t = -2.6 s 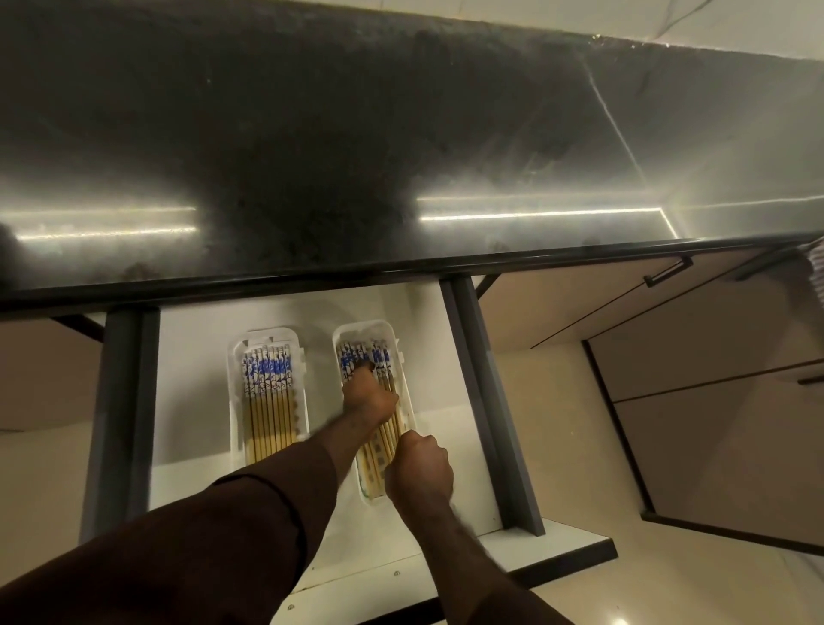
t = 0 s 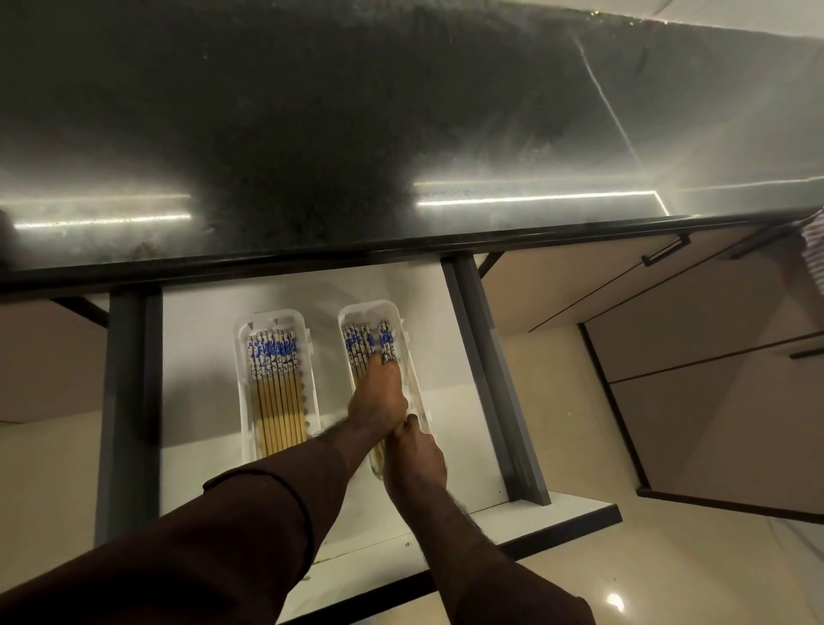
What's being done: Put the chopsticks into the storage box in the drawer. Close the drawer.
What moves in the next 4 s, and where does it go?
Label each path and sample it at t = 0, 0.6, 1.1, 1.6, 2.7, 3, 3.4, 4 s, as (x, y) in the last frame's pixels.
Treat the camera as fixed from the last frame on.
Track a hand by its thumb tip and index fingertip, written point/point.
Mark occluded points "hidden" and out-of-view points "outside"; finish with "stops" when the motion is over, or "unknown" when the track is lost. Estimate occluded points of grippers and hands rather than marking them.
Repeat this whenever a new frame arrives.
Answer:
white drawer with black handle: (328, 419) (328, 419) (328, 419) (338, 433) (341, 391) (338, 364) (338, 343) (332, 319)
left hand: (395, 383)/(396, 365) (385, 383)/(382, 355) (290, 576)/(269, 537) outside outside/(167, 620) (232, 582)/(172, 527) (223, 492)/(173, 436) (228, 405)/(179, 354)
right hand: (384, 439)/(399, 425) (383, 446)/(402, 416) (404, 530)/(410, 493) outside (377, 569)/(373, 547) (365, 523)/(360, 507) (353, 463)/(351, 450) (342, 396)/(343, 390)

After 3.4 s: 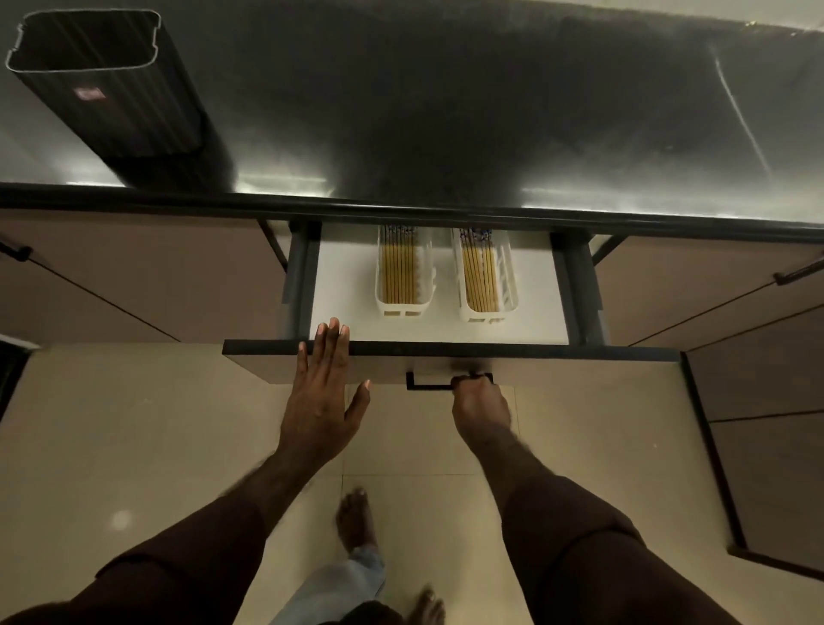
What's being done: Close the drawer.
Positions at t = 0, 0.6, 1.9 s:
white drawer with black handle: (444, 309) (440, 290) (431, 270)
left hand: (367, 381)/(340, 329) (375, 319)/(348, 273) (396, 253)/(366, 205)
right hand: (456, 400)/(454, 390) (453, 343)/(453, 340) (448, 264)/(443, 258)

